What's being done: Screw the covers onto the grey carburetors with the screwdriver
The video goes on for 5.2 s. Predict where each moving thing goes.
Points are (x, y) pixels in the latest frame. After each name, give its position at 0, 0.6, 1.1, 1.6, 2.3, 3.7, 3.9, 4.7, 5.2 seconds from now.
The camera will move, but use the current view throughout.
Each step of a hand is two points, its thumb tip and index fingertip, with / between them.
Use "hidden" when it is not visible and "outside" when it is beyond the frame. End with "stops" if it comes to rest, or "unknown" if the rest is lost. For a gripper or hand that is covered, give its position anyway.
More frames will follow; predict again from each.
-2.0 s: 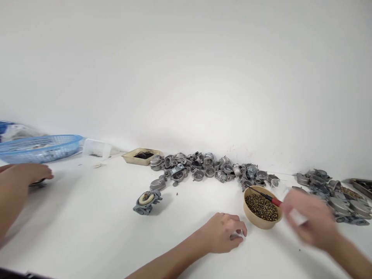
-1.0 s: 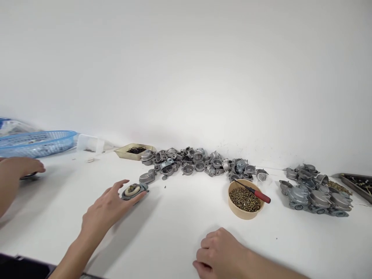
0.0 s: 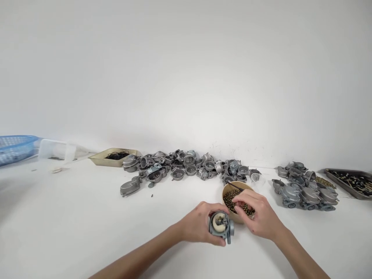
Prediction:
grey carburetor body with cream float: (221, 225) (219, 235) (219, 235) (218, 233) (217, 236) stops
grey metal carburetor cover: (178, 174) (178, 174) (178, 174) (178, 174) (178, 171) (220, 215) (219, 223) (219, 230) (221, 230)
left hand: (226, 249)/(229, 218) (227, 256)/(225, 230) (227, 258)/(228, 227) (227, 256)/(229, 224) (187, 176)/(182, 168) (214, 196)/(201, 213) (214, 203)/(207, 216) (214, 211)/(206, 224) (211, 207)/(207, 218)
right hand: (237, 205)/(232, 206) (227, 232)/(227, 227) (226, 233)/(225, 229) (227, 230)/(226, 228) (234, 217)/(225, 216) (222, 233)/(227, 214) (220, 238)/(223, 223) (218, 247)/(220, 234) (227, 199)/(229, 202)

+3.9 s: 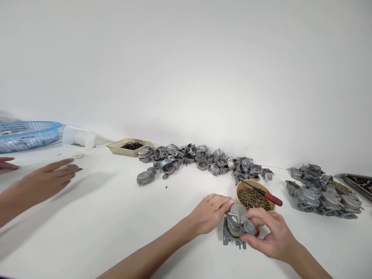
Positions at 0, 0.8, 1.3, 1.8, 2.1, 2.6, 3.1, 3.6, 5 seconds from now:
left hand: (232, 199)/(224, 212) (231, 207)/(223, 219) (227, 203)/(222, 213) (225, 199)/(222, 208) (224, 199)/(221, 208) (223, 198)/(221, 208) (223, 196)/(222, 205) (236, 206)/(245, 202) (232, 225)/(231, 238)
right hand: (244, 235)/(245, 221) (239, 243)/(239, 230) (240, 197)/(243, 199) (238, 201)/(243, 197) (238, 200)/(243, 198) (245, 194)/(243, 198) (242, 195)/(242, 199) (238, 202)/(238, 208) (246, 211)/(241, 209)

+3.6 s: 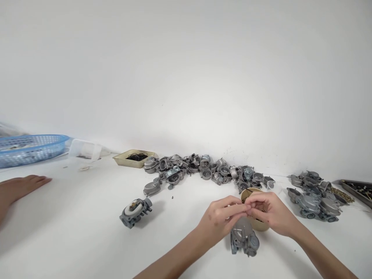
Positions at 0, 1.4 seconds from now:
left hand: (244, 212)/(251, 208) (241, 231)/(241, 243)
right hand: (245, 208)/(245, 214) (252, 217)/(247, 215)

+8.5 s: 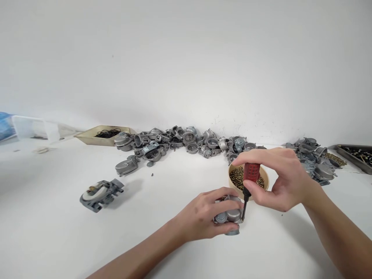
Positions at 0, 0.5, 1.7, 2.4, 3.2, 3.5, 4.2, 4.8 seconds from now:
red-handled screwdriver: (248, 188) (246, 189) (253, 192) (253, 194) (253, 198) (254, 201) (252, 197) (253, 198)
right hand: (250, 178)/(235, 172) (249, 180)/(233, 172) (254, 189)/(236, 176) (258, 187)/(236, 184) (263, 191)/(239, 189) (265, 190)/(236, 185) (258, 189)/(236, 180) (255, 200)/(242, 195)

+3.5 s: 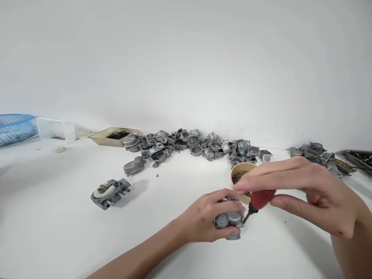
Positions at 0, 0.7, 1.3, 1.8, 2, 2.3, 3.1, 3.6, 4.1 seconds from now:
red-handled screwdriver: (256, 204) (254, 200) (255, 201) (256, 202) (257, 204) (254, 201) (254, 201) (254, 199) (257, 192)
left hand: (242, 232)/(244, 214) (243, 233)/(244, 216) (243, 233)/(244, 214) (243, 233)/(246, 213) (242, 233)/(244, 214) (242, 231)/(244, 213) (239, 225)/(242, 213) (237, 223)/(242, 212) (234, 231)/(241, 207)
right hand: (267, 194)/(238, 188) (260, 193)/(239, 182) (257, 203)/(244, 198) (258, 201)/(246, 198) (265, 196)/(241, 192) (256, 200)/(250, 193) (260, 193)/(241, 187) (258, 197)/(251, 190) (263, 188)/(253, 175)

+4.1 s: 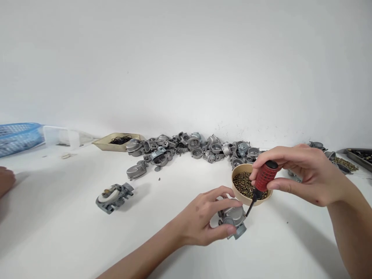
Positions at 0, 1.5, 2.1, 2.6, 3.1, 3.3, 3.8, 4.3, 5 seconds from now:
red-handled screwdriver: (259, 189) (254, 195) (253, 195) (250, 193) (251, 194) (251, 194) (250, 194) (250, 194) (253, 194)
left hand: (238, 229)/(245, 206) (236, 232)/(238, 211) (237, 233)/(239, 210) (236, 228)/(241, 213) (238, 226)/(232, 214) (238, 228)/(234, 213) (237, 228)/(234, 213) (239, 229)/(234, 213) (243, 231)/(242, 208)
right hand: (265, 185)/(255, 172) (256, 193)/(251, 182) (255, 191)/(246, 177) (254, 183)/(240, 172) (255, 183)/(240, 173) (255, 184)/(240, 172) (254, 185)/(241, 173) (255, 186)/(240, 175) (252, 201)/(234, 183)

